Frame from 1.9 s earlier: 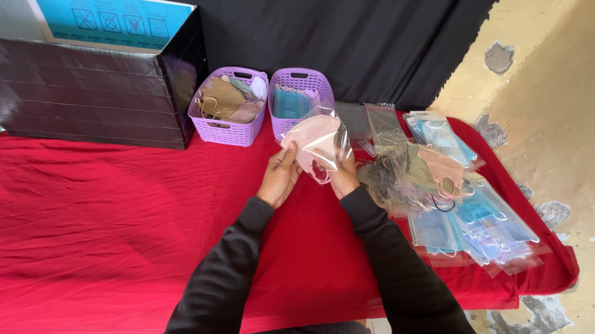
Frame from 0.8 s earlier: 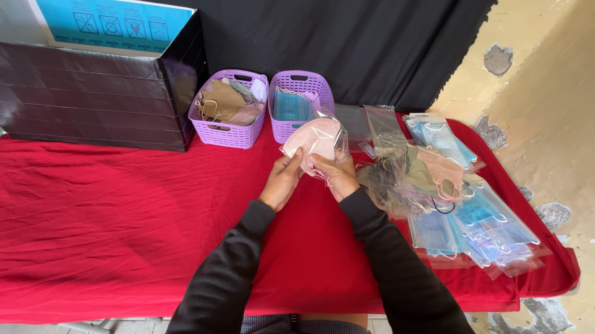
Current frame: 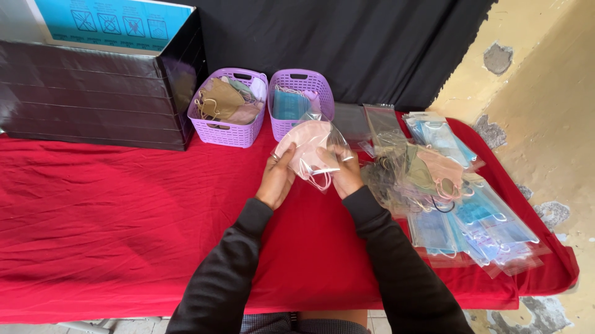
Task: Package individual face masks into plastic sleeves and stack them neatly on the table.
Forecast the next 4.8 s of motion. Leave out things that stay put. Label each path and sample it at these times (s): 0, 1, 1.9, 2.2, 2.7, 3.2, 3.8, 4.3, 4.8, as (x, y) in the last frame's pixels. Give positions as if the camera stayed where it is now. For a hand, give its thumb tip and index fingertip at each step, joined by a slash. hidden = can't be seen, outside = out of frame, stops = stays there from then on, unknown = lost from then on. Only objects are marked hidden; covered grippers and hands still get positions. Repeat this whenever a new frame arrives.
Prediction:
pink face mask: (308, 147) (303, 159) (284, 146) (283, 145) (282, 143) (293, 152) (298, 153) (303, 168) (302, 159)
clear plastic sleeve: (313, 147) (309, 159) (291, 147) (291, 146) (290, 145) (302, 154) (305, 157) (310, 173) (307, 166)
left hand: (296, 142)/(301, 136) (303, 149)/(300, 150) (278, 139)/(272, 140) (276, 136)/(270, 137) (276, 136)/(270, 137) (288, 143)/(282, 143) (286, 151)/(291, 151) (298, 161)/(301, 159) (296, 156)/(294, 153)
right hand: (313, 150)/(319, 152) (318, 156)/(322, 158) (326, 147)/(327, 146) (316, 163)/(317, 161) (320, 153)/(319, 139) (319, 154)/(319, 145) (342, 146)/(336, 143) (325, 163)/(322, 143) (331, 151)/(332, 138)

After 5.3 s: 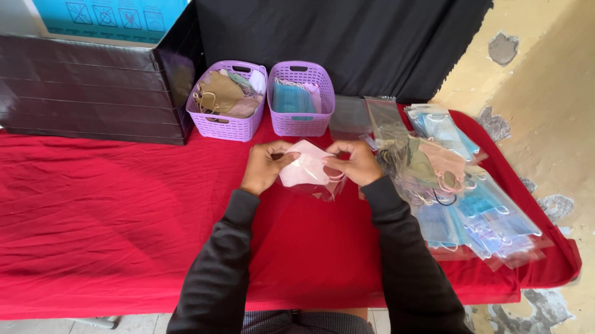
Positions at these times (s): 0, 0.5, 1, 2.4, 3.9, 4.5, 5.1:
pink face mask: (305, 164) (397, 125) (429, 160) stops
clear plastic sleeve: (311, 171) (397, 138) (426, 170) stops
clear plastic sleeve: hidden hidden hidden (355, 116) (330, 151) (303, 162) (307, 167)
left hand: (301, 155)/(302, 150) (282, 141)/(288, 139) (291, 153)/(299, 153) (296, 174)/(298, 171) (298, 155)/(293, 143) (289, 145)/(285, 138) (261, 129)/(265, 128)
right hand: (322, 161)/(322, 155) (419, 131)/(420, 124) (440, 156)/(449, 133) (347, 146)/(360, 121) (341, 133)/(335, 137) (320, 153)/(317, 149) (321, 162)/(321, 156)

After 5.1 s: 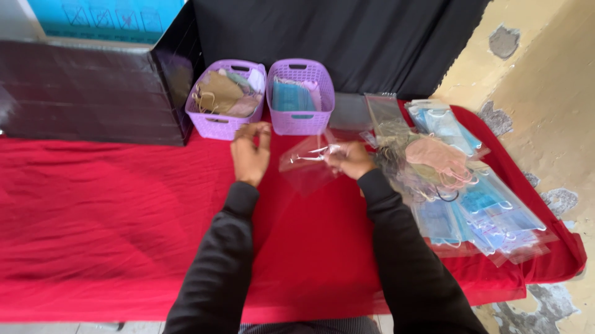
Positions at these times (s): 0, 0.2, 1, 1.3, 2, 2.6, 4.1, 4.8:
clear plastic sleeve: (310, 164) (307, 172) (309, 175) (309, 175) (309, 172) (290, 171) (284, 171) (284, 169)
beige face mask: (219, 90) (219, 90) (216, 86) (221, 93) (341, 132) (340, 137) (329, 135) (336, 140)
left hand: (263, 127)/(267, 126) (236, 104)/(234, 101) (218, 101)/(207, 101) (238, 103)/(243, 102) (305, 141)/(301, 134) (289, 171)/(286, 160) (281, 162)/(276, 158) (281, 158)/(282, 153)
right hand: (324, 158)/(324, 153) (328, 162)/(328, 150) (335, 145)/(332, 135) (320, 142)/(312, 139) (342, 137)/(342, 133) (347, 140)/(345, 135) (337, 144)/(333, 134) (333, 153)/(335, 143)

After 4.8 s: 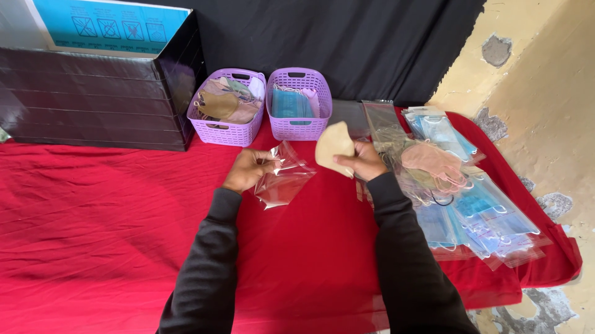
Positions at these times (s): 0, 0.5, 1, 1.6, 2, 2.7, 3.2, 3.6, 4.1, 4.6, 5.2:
clear plastic sleeve: (284, 176) (288, 180) (287, 179) (285, 181) (291, 169) (294, 163) (300, 154) (299, 150) (299, 151) (304, 157) (309, 151)
beige face mask: (335, 148) (322, 147) (316, 156) (313, 166) (313, 162) (310, 160) (308, 155) (305, 153) (304, 154) (307, 160) (312, 152)
left hand: (281, 166)/(282, 160) (288, 168)/(289, 163) (289, 170)/(289, 165) (292, 174)/(291, 157) (285, 160)/(283, 145) (288, 156)/(284, 143) (290, 158)/(285, 141) (286, 155)/(279, 138) (290, 156)/(283, 135) (292, 163)/(288, 144) (301, 170)/(296, 141)
right hand: (332, 160)/(334, 151) (321, 156)/(324, 147) (315, 166)/(317, 157) (310, 172)/(308, 161) (311, 167)/(316, 159) (314, 160)/(316, 157) (319, 155)/(326, 158) (313, 159)/(317, 159) (316, 157)/(319, 158) (310, 163)/(312, 154) (314, 157)/(318, 145)

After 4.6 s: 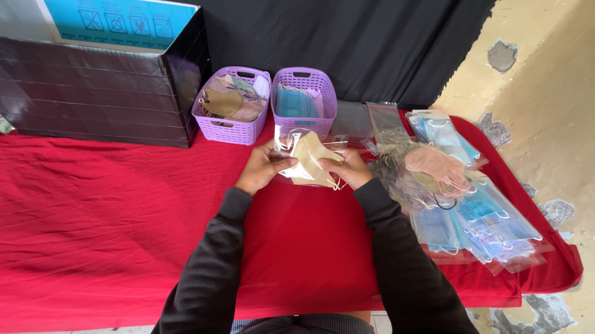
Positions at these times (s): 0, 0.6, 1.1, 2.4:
clear plastic sleeve: (309, 157) (314, 151) (317, 140) (293, 144)
beige face mask: (311, 160) (316, 152) (315, 142) (288, 144)
left hand: (296, 163)/(293, 143) (305, 169)/(301, 140) (300, 157)/(292, 135) (267, 136)/(278, 125)
right hand: (314, 162)/(316, 154) (318, 156)/(322, 144) (313, 156)/(319, 145) (301, 163)/(291, 153)

